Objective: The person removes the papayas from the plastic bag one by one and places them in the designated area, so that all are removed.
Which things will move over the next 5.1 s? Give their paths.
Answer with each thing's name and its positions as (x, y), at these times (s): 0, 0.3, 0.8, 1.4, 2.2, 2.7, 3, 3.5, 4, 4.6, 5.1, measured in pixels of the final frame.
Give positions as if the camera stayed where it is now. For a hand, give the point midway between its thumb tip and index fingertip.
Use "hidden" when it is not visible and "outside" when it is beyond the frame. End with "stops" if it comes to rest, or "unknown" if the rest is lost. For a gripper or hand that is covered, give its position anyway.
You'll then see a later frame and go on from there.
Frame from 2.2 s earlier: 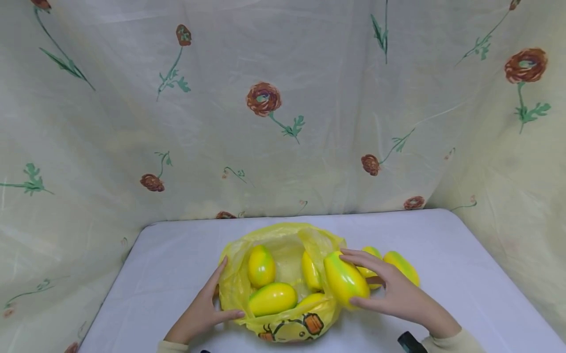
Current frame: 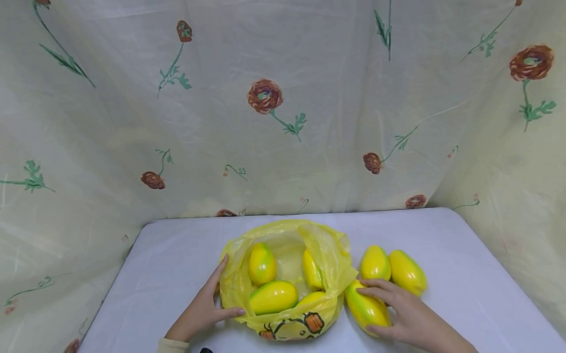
right hand: (360, 299) (360, 300) (357, 290) (339, 267) (317, 250) (304, 241) (298, 241) (286, 240) (274, 242) (264, 249) (263, 252)

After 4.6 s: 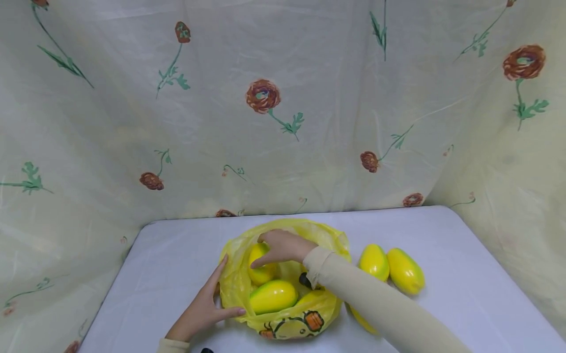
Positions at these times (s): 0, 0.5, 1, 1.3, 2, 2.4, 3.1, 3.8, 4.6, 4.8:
yellow-green papaya: (261, 264) (261, 264) (260, 264) (261, 263) (265, 255) (271, 258) (282, 261) (308, 262) (356, 261) (368, 263)
right hand: (263, 248) (263, 251) (262, 253) (263, 252) (269, 246) (274, 248) (284, 251) (312, 253) (355, 250) (365, 252)

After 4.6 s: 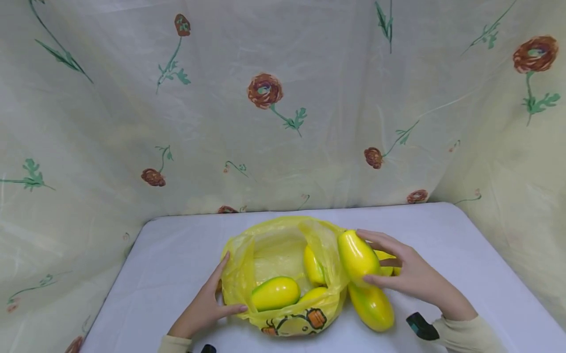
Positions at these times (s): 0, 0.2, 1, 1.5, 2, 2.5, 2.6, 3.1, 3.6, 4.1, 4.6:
yellow-green papaya: (359, 259) (371, 261) (398, 287) (404, 296) (405, 303) stops
right hand: (359, 248) (369, 250) (392, 277) (397, 289) (396, 297) (395, 302) (395, 303) (395, 303) (398, 294) (389, 283) (376, 271)

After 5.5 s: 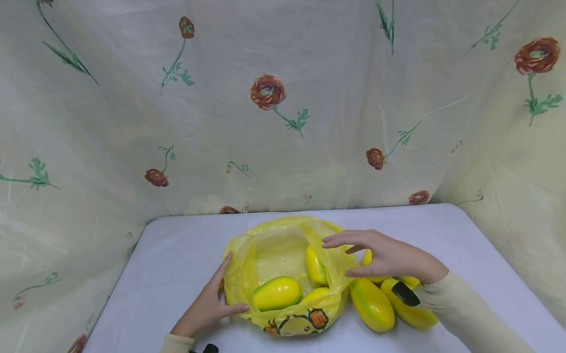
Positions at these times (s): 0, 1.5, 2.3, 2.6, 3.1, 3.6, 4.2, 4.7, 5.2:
yellow-green papaya: (278, 293) (278, 293) (277, 295) (277, 295) (277, 292) (278, 287) (281, 278) (284, 271) (295, 267)
right hand: (336, 254) (280, 286) (277, 293) (277, 293) (277, 290) (279, 284) (284, 273) (288, 264) (299, 258)

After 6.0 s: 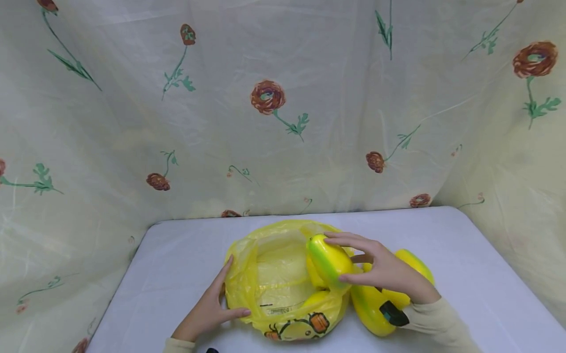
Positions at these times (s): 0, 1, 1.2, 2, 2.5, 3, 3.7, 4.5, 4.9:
yellow-green papaya: (331, 263) (382, 260) (392, 261) (435, 260) (451, 267) (451, 275) (447, 278) stops
right hand: (335, 252) (384, 249) (392, 250) (433, 248) (446, 251) (444, 257) stops

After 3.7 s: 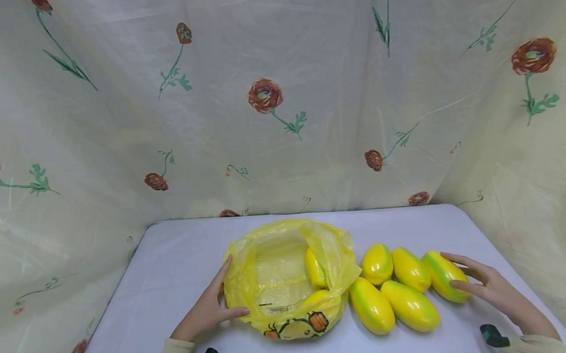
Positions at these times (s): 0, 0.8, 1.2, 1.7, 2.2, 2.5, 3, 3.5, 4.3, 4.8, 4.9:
yellow-green papaya: (317, 296) (317, 296) (317, 296) (317, 296) (317, 296) (317, 296) (317, 296) (317, 296) (310, 308) (303, 308) (299, 306)
right hand: (440, 260) (440, 259) (441, 259) (443, 244) (409, 231) (371, 236) (325, 257) (308, 278) (308, 306) (300, 304) (294, 299)

